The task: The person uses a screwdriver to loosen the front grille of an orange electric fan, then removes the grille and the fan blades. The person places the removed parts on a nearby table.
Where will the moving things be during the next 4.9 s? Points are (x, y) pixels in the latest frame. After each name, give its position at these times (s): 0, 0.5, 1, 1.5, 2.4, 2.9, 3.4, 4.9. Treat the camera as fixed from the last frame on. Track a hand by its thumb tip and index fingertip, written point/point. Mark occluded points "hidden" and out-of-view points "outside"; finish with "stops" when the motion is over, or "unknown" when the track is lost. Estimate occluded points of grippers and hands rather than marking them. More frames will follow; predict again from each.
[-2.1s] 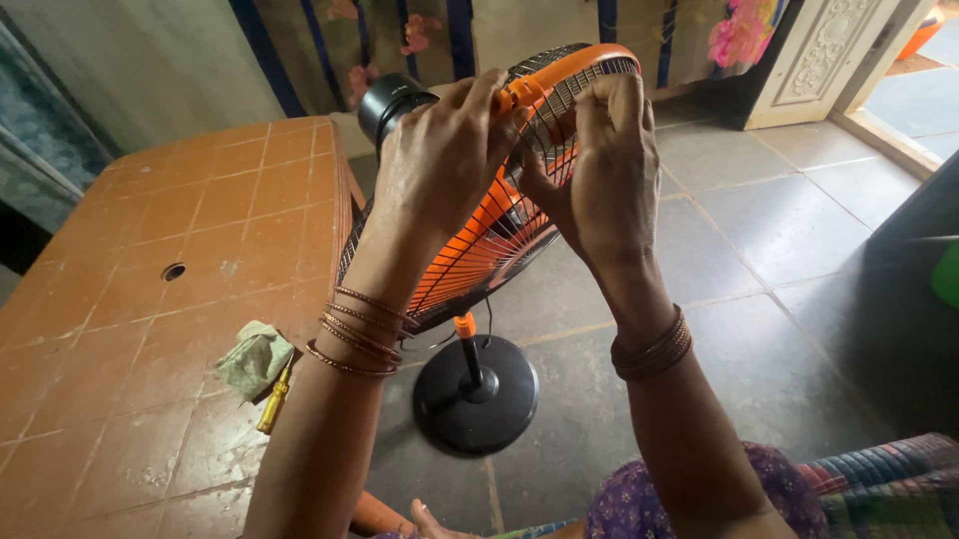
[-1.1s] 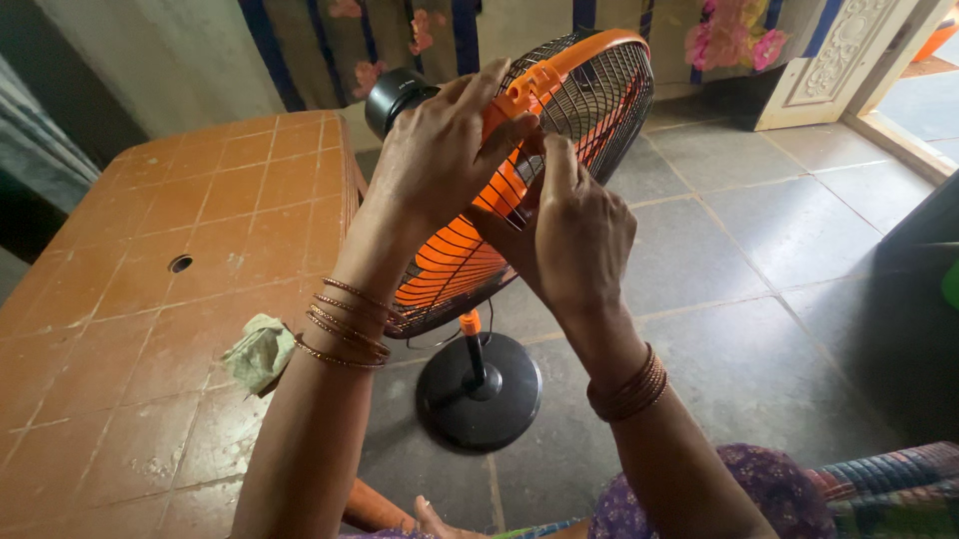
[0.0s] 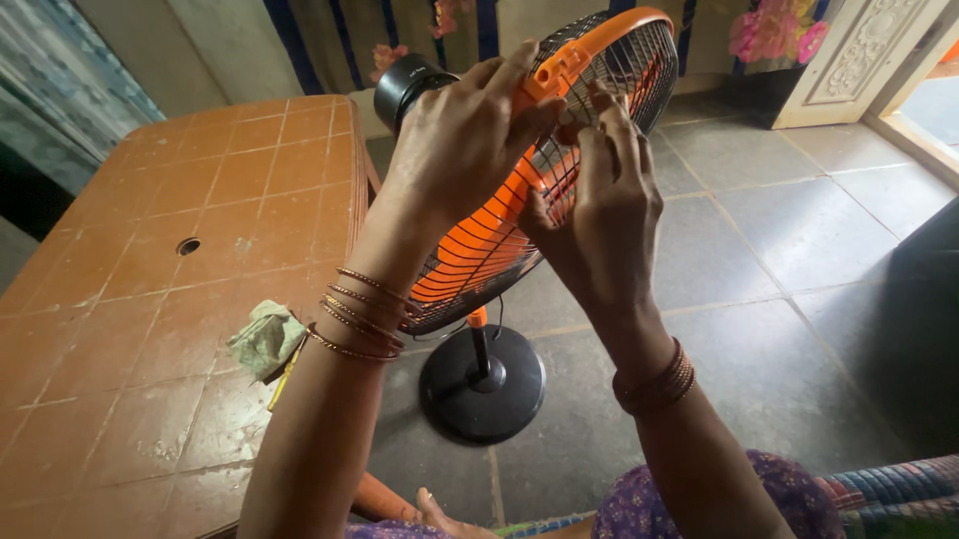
black wire front grille: (539, 180) (542, 177) (549, 180) (548, 176) (550, 183) (555, 186) stops
orange and black pedestal fan: (498, 198) (500, 195) (506, 195) (506, 193) (514, 194) (518, 196) stops
left hand: (559, 107)/(524, 38) (560, 105)/(521, 35) (554, 89)/(528, 42) (549, 95)/(528, 48) (561, 83)/(549, 23) (568, 75)/(540, 58) (565, 61)/(534, 55) (556, 68)/(522, 63)
right hand: (524, 179)/(579, 122) (521, 182)/(579, 113) (528, 184)/(576, 136) (531, 178)/(574, 131) (520, 194)/(561, 142) (523, 193)/(570, 142) (577, 134)/(598, 94) (574, 155)/(623, 106)

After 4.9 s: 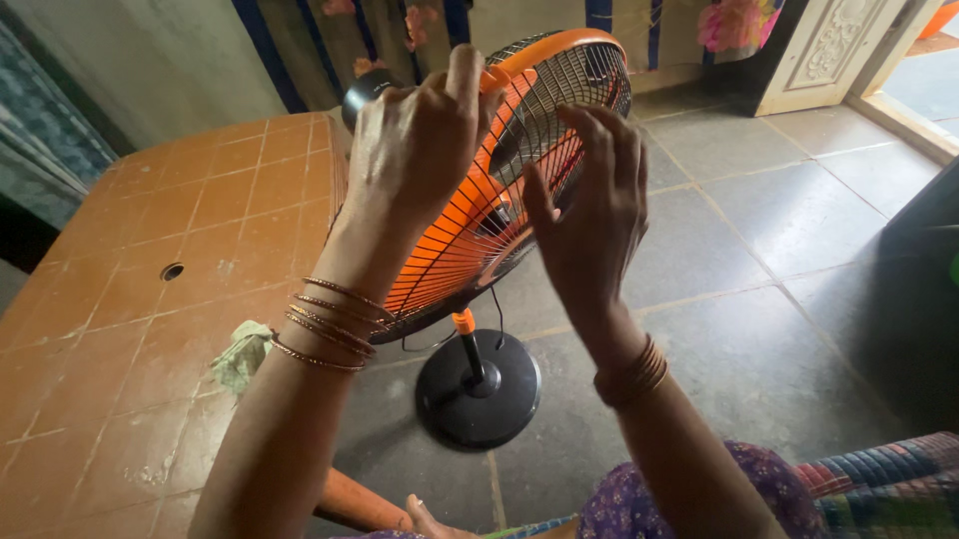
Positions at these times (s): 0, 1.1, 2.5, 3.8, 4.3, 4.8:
orange and black pedestal fan: (479, 207) (481, 206) (468, 210) (466, 216) (463, 211) (457, 214)
left hand: (499, 82)/(466, 80) (502, 83)/(468, 74) (471, 107)/(445, 100) (482, 117)/(452, 110) (481, 108)/(451, 90) (481, 111)/(446, 99)
right hand: (522, 165)/(563, 115) (498, 148)/(536, 86) (488, 135)/(540, 110) (474, 166)/(513, 153) (457, 163)/(500, 156) (474, 179)/(499, 163)

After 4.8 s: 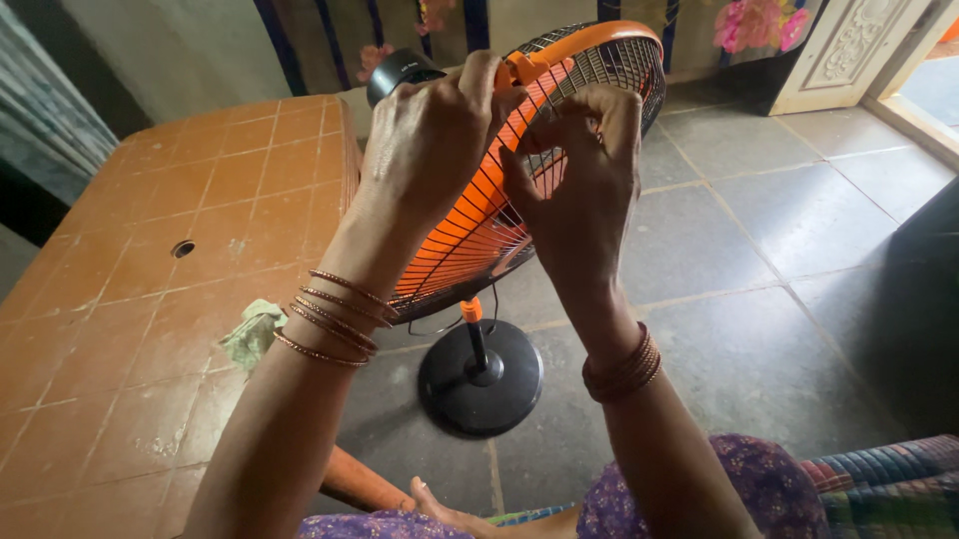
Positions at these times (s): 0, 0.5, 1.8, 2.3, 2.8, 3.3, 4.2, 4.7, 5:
black wire front grille: (524, 187) (525, 184) (515, 188) (512, 187) (519, 186) (522, 183) (511, 198) (476, 216) (477, 219)
orange and black pedestal fan: (489, 195) (492, 196) (482, 201) (479, 201) (481, 201) (492, 192) (487, 198) (463, 201) (463, 201)
left hand: (519, 89)/(483, 76) (528, 89)/(502, 68) (494, 112)/(494, 76) (489, 106)/(496, 53) (508, 108)/(522, 51) (559, 75)/(501, 43) (517, 77)/(489, 63) (436, 95)/(433, 67) (448, 94)/(426, 47)
right hand: (508, 159)/(535, 144) (522, 141)/(552, 119) (493, 195)/(522, 127) (479, 157)/(506, 103) (505, 172)/(539, 139) (555, 111)/(592, 73) (526, 147)/(559, 72) (519, 145)/(541, 38) (525, 112)/(545, 43)

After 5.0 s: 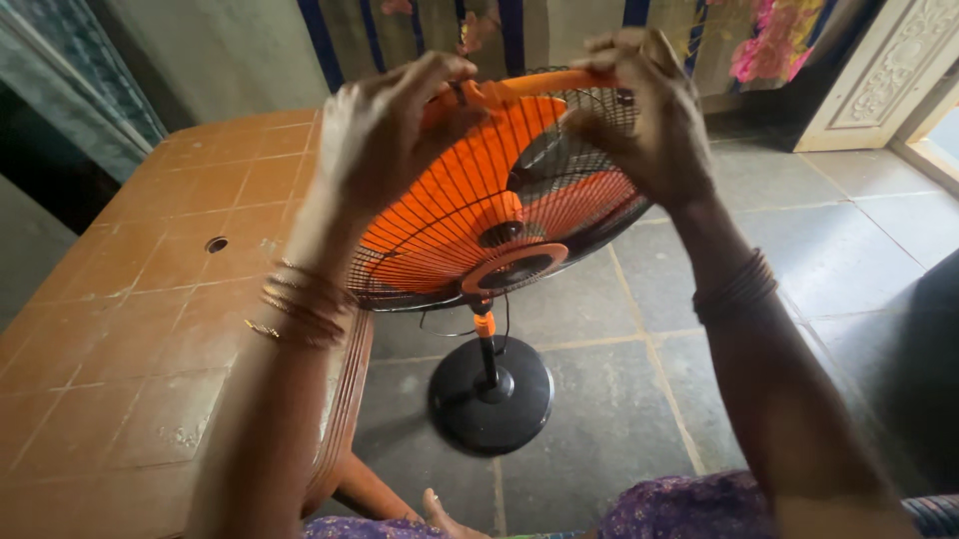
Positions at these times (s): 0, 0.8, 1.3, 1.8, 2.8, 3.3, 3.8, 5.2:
black wire front grille: (506, 232) (496, 228) (516, 233) (522, 240) (541, 239) (535, 238) (549, 296) (116, 308)
left hand: (487, 113)/(469, 68) (473, 87)/(466, 52) (503, 107)/(496, 61) (527, 109)/(514, 94) (522, 105)/(509, 49) (559, 224)/(527, 156) (565, 292)/(556, 214) outside
right hand: (560, 133)/(581, 69) (525, 74)/(519, 56) (524, 146)/(577, 110) (535, 126)/(582, 131) (590, 166)/(622, 153) (592, 160)/(639, 140) (766, 199)/(723, 205) (349, 315)/(345, 301)

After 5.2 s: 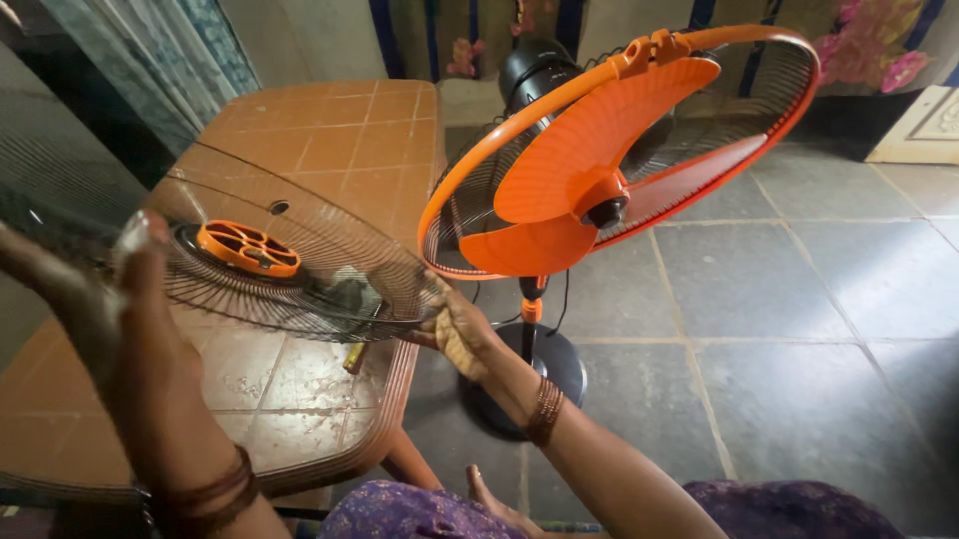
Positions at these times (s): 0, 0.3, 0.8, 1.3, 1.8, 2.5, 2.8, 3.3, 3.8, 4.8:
black wire front grille: (240, 252) (264, 280) (224, 258) (255, 244) (333, 209) (353, 204) stops
left hand: (157, 246)/outside (127, 331)/(84, 336) (123, 343)/(102, 364) (250, 308)/(204, 332) (298, 284)/(257, 267) (621, 73)/outside (601, 71)/(606, 47) (606, 78)/(607, 34) (593, 70)/(595, 54) (588, 79)/(597, 56)
right hand: (431, 284)/(422, 271) (403, 289)/(431, 261) (465, 306)/(454, 297) (489, 302)/(475, 304) (513, 300)/(500, 301) (682, 59)/(709, 4) (686, 53)/(695, 38) (733, 45)/(734, 19) (773, 57)/(766, 39) (778, 110)/(777, 97)

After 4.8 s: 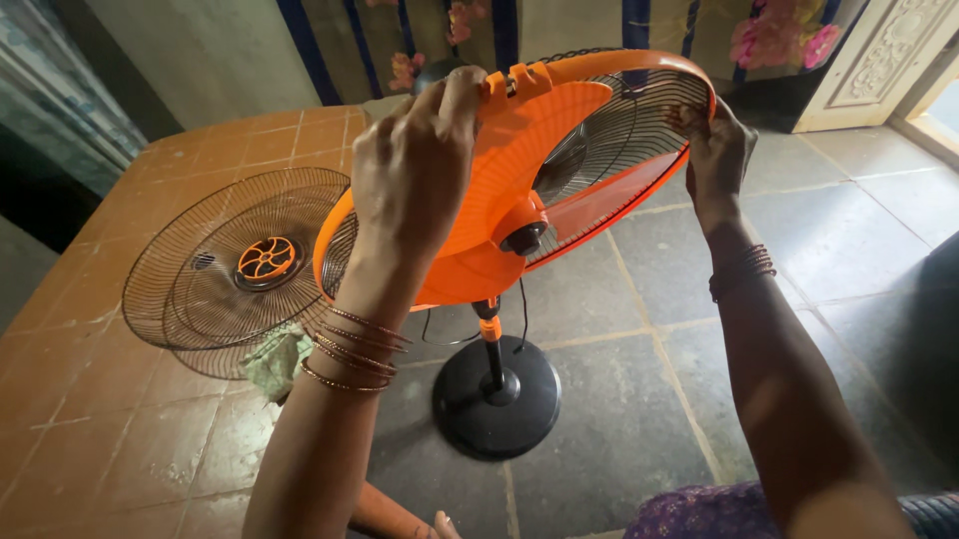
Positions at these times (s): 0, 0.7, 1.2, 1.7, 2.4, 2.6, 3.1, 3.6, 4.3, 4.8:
left hand: (466, 103)/(468, 79) (457, 131)/(463, 75) (336, 236)/(323, 213) (326, 253)/(307, 231) (338, 285)/(324, 281) (347, 289)/(334, 287) (351, 290)/(337, 287) (380, 296)/(369, 297) (316, 251)/(300, 228) (316, 245)/(299, 217)
right hand: (686, 106)/(684, 93) (668, 165)/(669, 166) (628, 190)/(630, 188) (638, 196)/(636, 206) (635, 201)/(634, 206) (632, 199)/(631, 208) (629, 200)/(630, 208) (627, 202)/(630, 203) (665, 169)/(677, 161) (668, 163)/(682, 144)

